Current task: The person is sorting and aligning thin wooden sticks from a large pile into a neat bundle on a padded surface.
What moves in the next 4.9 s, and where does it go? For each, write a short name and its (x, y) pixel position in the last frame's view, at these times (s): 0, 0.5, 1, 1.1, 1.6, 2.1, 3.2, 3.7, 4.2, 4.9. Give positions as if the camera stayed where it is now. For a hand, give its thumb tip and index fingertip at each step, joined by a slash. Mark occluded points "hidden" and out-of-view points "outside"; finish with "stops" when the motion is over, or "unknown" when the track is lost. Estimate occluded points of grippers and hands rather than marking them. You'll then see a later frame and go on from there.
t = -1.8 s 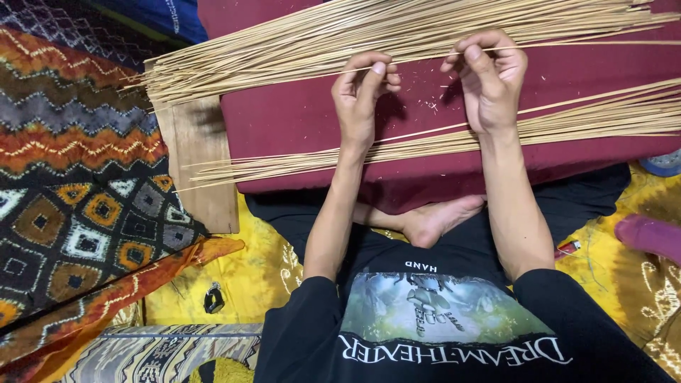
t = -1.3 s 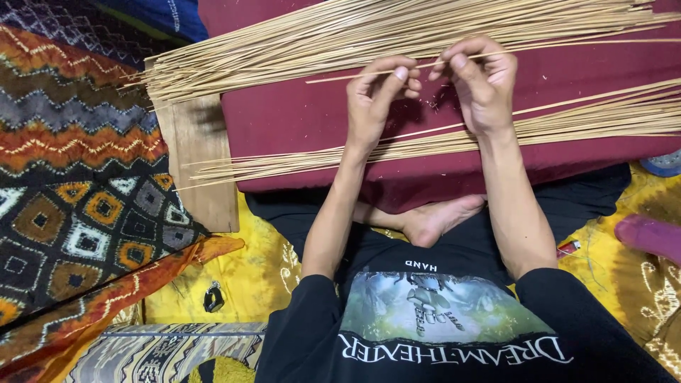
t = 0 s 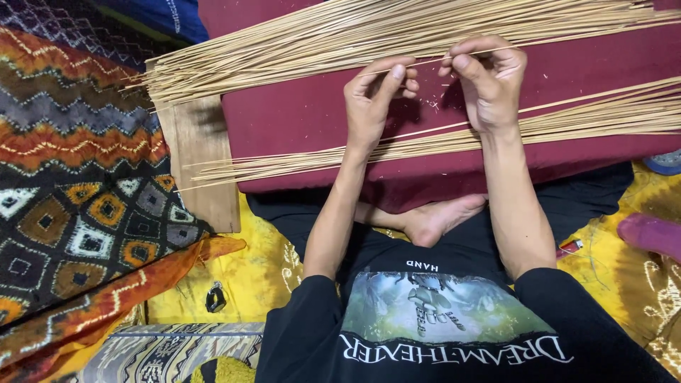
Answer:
thin wooden stick: (562, 38) (556, 46) (555, 41) (554, 40) (555, 47) (527, 41) (478, 41) (438, 46) (401, 56) (365, 68)
left hand: (401, 72)/(408, 57) (422, 82)/(422, 66) (348, 61)/(359, 51) (342, 63)/(364, 52) (412, 77)/(413, 61) (386, 69)/(384, 54) (365, 66)/(362, 55) (366, 64)/(364, 53) (362, 69)/(362, 58) (376, 69)/(374, 58)
right hand: (454, 63)/(460, 51) (436, 73)/(437, 65) (459, 55)/(462, 44) (461, 54)/(461, 44) (439, 68)/(438, 56) (457, 55)/(459, 44) (464, 46)/(466, 36) (465, 42)/(468, 32) (473, 41)/(473, 32) (464, 47)/(464, 38)

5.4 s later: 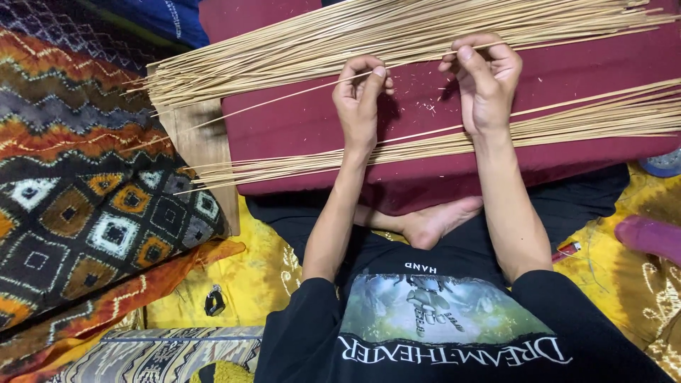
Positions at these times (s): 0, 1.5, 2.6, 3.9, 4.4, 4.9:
thin wooden stick: (340, 81) (315, 92) (295, 97) (242, 98) stops
left hand: (382, 72)/(380, 64) (402, 79)/(401, 68) (392, 75)/(390, 65) stops
right hand: (461, 51)/(461, 43) (434, 71)/(435, 59) (462, 53)/(460, 45) (438, 71)/(439, 53) (445, 65)/(448, 59) (446, 61)/(444, 60)

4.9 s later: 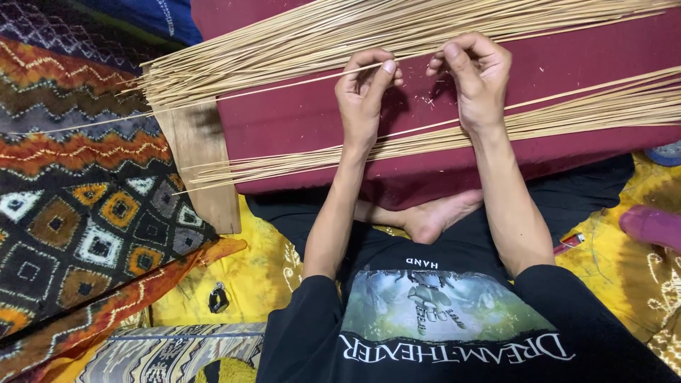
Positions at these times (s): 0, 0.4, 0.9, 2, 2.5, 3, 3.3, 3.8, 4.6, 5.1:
thin wooden stick: (232, 97) (232, 89) (234, 91) (276, 89) (264, 99) (280, 94) (288, 91) (314, 81) (340, 76) (374, 66)
right hand: (443, 52)/(442, 51) (437, 58)/(439, 48) (442, 55)/(439, 50) (454, 49)/(449, 43) (452, 50)/(445, 43) (446, 55)/(449, 43) (449, 54)/(452, 44) (442, 62)/(446, 48) (454, 54)/(457, 43) (454, 53)/(457, 41)

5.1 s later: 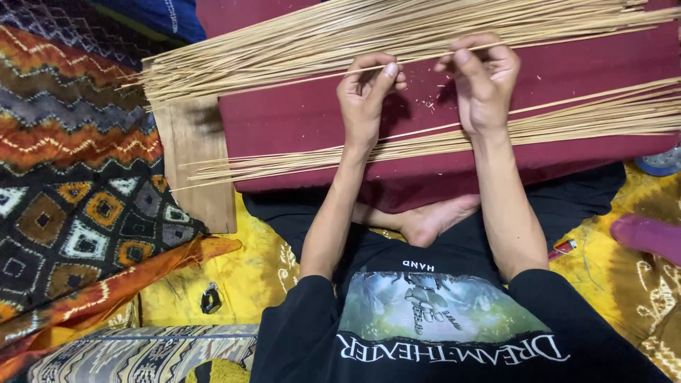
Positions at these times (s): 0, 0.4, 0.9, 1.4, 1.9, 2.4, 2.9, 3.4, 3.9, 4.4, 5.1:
thin wooden stick: (378, 67) (404, 64) (420, 63) (444, 49) (494, 60) (416, 97) (380, 106) (372, 117) hidden hidden hidden
small bundle of wooden sticks: (431, 144) (431, 144) (431, 144) (431, 144) (431, 144) (431, 144) (431, 144) (431, 144) (453, 134) (439, 154) (437, 140)
left hand: (393, 71)/(390, 58) (392, 73)/(389, 60) (402, 75)/(401, 61) (379, 68)/(376, 55) (249, 101)/(241, 94) (352, 99)/(364, 98) (348, 110)/(359, 106) (349, 117)/(359, 115) (378, 155)/(382, 146) (368, 169)/(372, 150) (341, 146)/(345, 136)
right hand: (457, 57)/(460, 46) (444, 63)/(447, 51) (448, 62)/(450, 52) (464, 48)/(467, 39) (533, 59)/(539, 52) (449, 99)/(452, 91) (510, 90)/(514, 83) (548, 105)/(554, 84) (524, 116)/(528, 94) (508, 151)/(508, 127) (528, 116)/(523, 111)

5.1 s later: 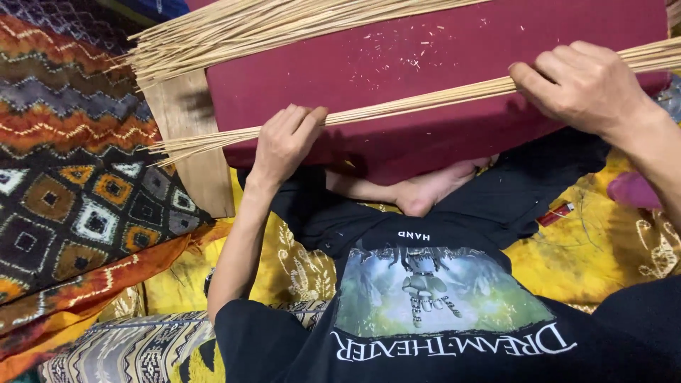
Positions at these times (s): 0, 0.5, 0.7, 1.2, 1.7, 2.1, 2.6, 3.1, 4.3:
small bundle of wooden sticks: (417, 103) (412, 91) (406, 92) stops
thin wooden stick: hidden hidden hidden hidden outside (217, 25) (244, 48) (244, 52) (210, 79)
left hand: (321, 120)/(324, 108) (334, 114)/(326, 94) (339, 89)/(330, 69) (383, 64)/(385, 45) (394, 54)/(397, 29) outside (323, 30)/(331, 20) (328, 36)/(334, 24) (344, 37)/(344, 24)
right hand: (526, 69)/(520, 64) (505, 66)/(513, 46) (515, 18)/(516, 7) outside outside outside outside (460, 4)/outside outside

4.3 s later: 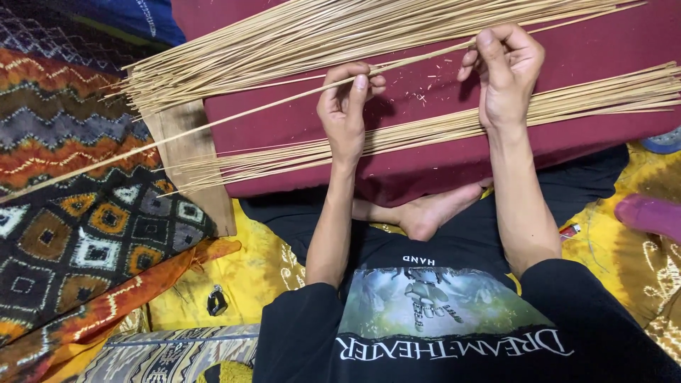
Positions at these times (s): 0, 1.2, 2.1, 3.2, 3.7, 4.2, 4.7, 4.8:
thin wooden stick: (234, 117) (226, 118) (227, 124) (244, 102) (222, 107) (216, 106) (222, 104) (226, 116)
left hand: (365, 79)/(365, 67) (367, 75)/(369, 64) (379, 79)/(380, 63) (368, 73)/(377, 67) (384, 80)/(390, 73) (381, 80)/(387, 73) (385, 80)/(390, 70) (382, 78)/(386, 67)
right hand: (481, 37)/(480, 40) (460, 46)/(452, 56) (454, 48)/(456, 49) (453, 58)/(450, 45) (466, 57)/(464, 59) (445, 64)/(447, 62) (474, 37)/(462, 36) (465, 46)/(450, 54)

